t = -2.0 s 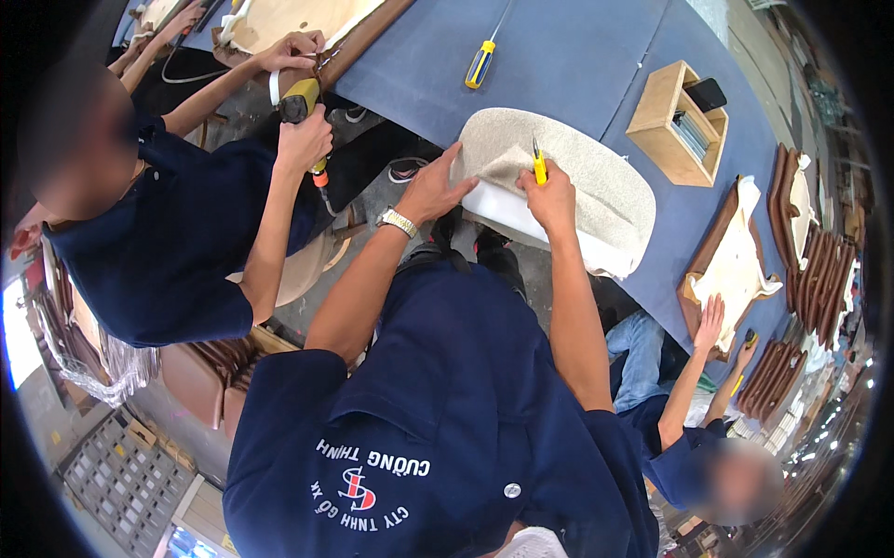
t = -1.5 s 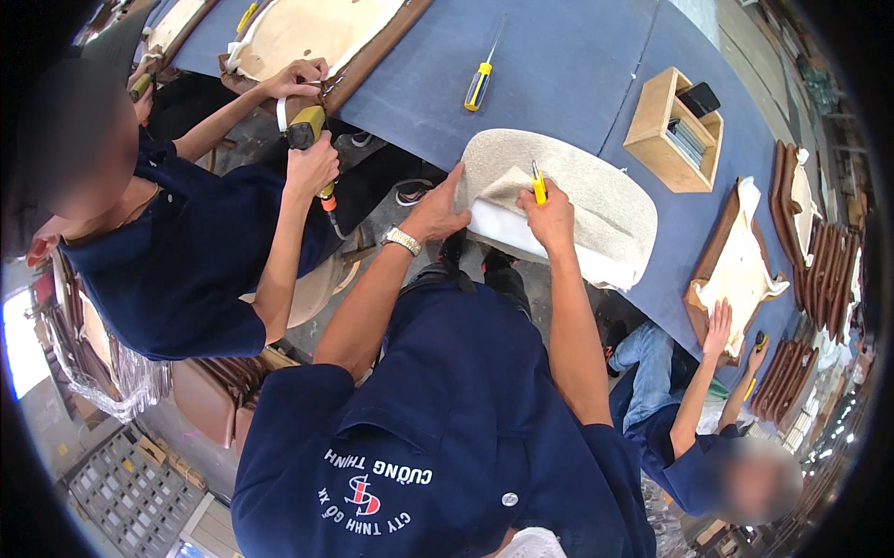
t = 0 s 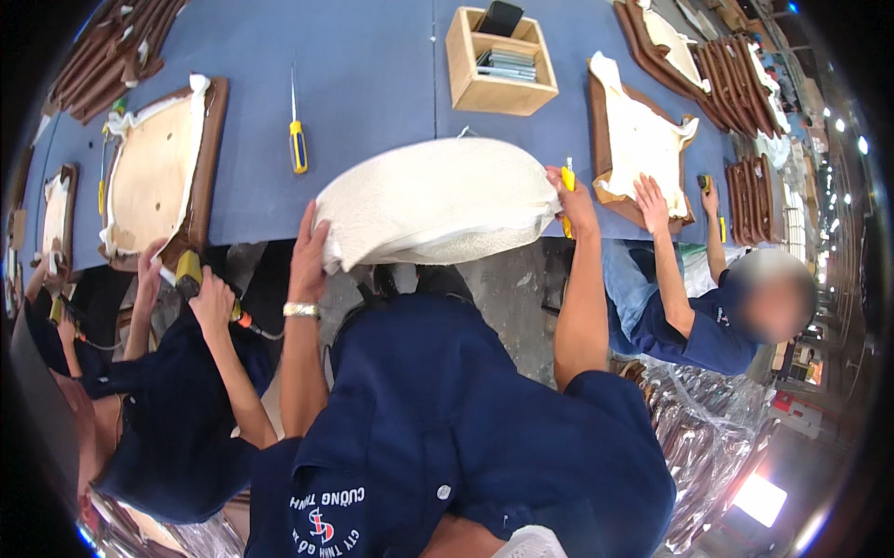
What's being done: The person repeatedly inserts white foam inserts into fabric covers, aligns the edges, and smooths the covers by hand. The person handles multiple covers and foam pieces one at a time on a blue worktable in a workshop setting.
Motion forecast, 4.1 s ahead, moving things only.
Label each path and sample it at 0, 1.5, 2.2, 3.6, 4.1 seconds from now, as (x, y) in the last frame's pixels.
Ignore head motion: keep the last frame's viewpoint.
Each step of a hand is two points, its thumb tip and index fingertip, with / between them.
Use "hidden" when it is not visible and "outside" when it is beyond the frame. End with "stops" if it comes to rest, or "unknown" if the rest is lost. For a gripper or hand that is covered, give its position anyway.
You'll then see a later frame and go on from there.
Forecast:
beige fabric-covered foam chair pad: (436, 201) (569, 443) (674, 450) (756, 269) (738, 225)
yellow utility knife: (568, 197) (619, 494) (709, 494) (772, 297) (772, 224)
left hand: (321, 222)/(316, 207) (529, 364)/(535, 365) (655, 373)/(651, 383) (747, 237)/(739, 237) (745, 237)/(734, 237)
right hand: (549, 174)/(546, 178) (600, 495)/(605, 476) (712, 490)/(710, 474) (764, 293)/(762, 293) (763, 220)/(762, 220)

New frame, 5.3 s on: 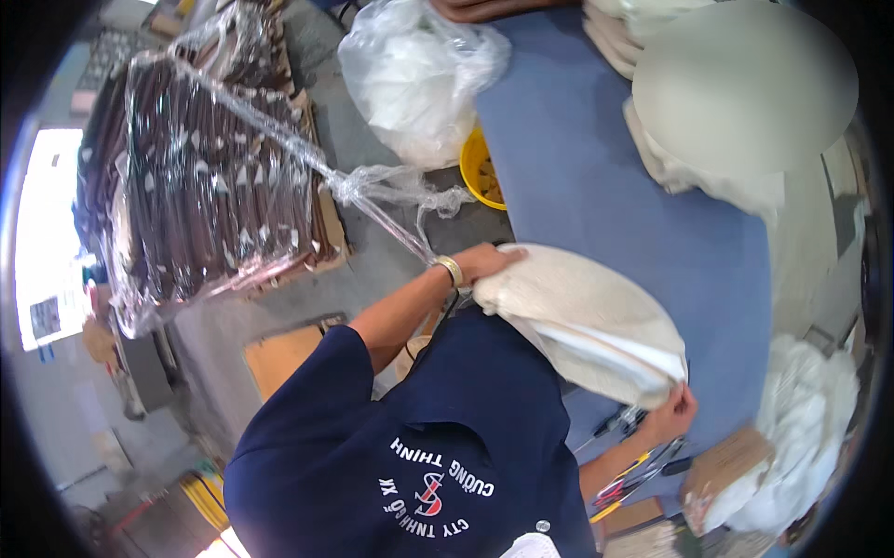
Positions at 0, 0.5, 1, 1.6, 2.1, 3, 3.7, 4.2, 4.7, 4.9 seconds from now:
beige fabric-covered foam chair pad: (584, 324) (596, 334) (594, 332) (612, 361) (620, 360) (621, 360) (630, 356) (582, 333) (616, 271) (618, 270)
left hand: (521, 251)/(500, 265) (544, 274)/(526, 286) (535, 271)/(522, 277) (617, 336)/(653, 304) (625, 382)/(668, 377) (646, 375)/(643, 362) (631, 398)/(644, 394) (609, 351)/(609, 347) (550, 217)/(537, 223) (562, 223)/(540, 225)
right hand: (679, 372)/(682, 372) (700, 407)/(698, 412) (686, 400)/(690, 401) (657, 389)/(661, 390) (649, 400)/(652, 402) (649, 396)/(626, 400) (628, 397)/(616, 399) (595, 419)/(590, 419) (673, 351)/(669, 344) (615, 329)/(607, 327)

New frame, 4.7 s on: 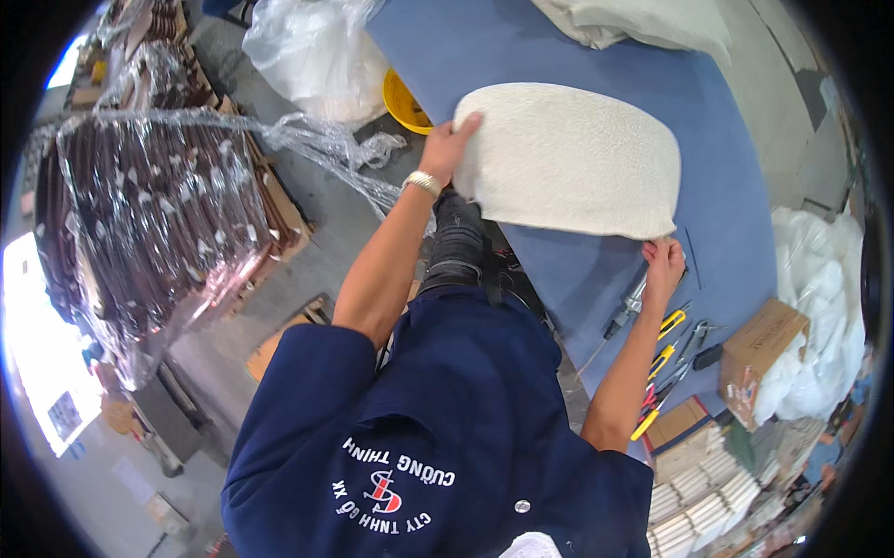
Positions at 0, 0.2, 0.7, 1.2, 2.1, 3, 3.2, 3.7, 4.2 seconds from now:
beige fabric-covered foam chair pad: (567, 159) (570, 158) (576, 163) (581, 156) (580, 78) (580, 88) (573, 90) (583, 90) (588, 89)
left hand: (474, 119)/(469, 133) (491, 123)/(473, 135) (504, 138)/(500, 169) (503, 119)/(509, 154) (483, 144)/(489, 97) (479, 139)/(485, 99) (479, 137)/(487, 101) (477, 121)/(482, 89) (478, 103)/(491, 85)
right hand: (659, 238)/(653, 231) (581, 218)/(571, 219) (491, 205)/(519, 208) (518, 207)/(519, 208) (515, 112)/(516, 129) (503, 123)/(506, 142) (502, 122)/(505, 138) (491, 118)/(494, 130) (501, 102)/(503, 114)

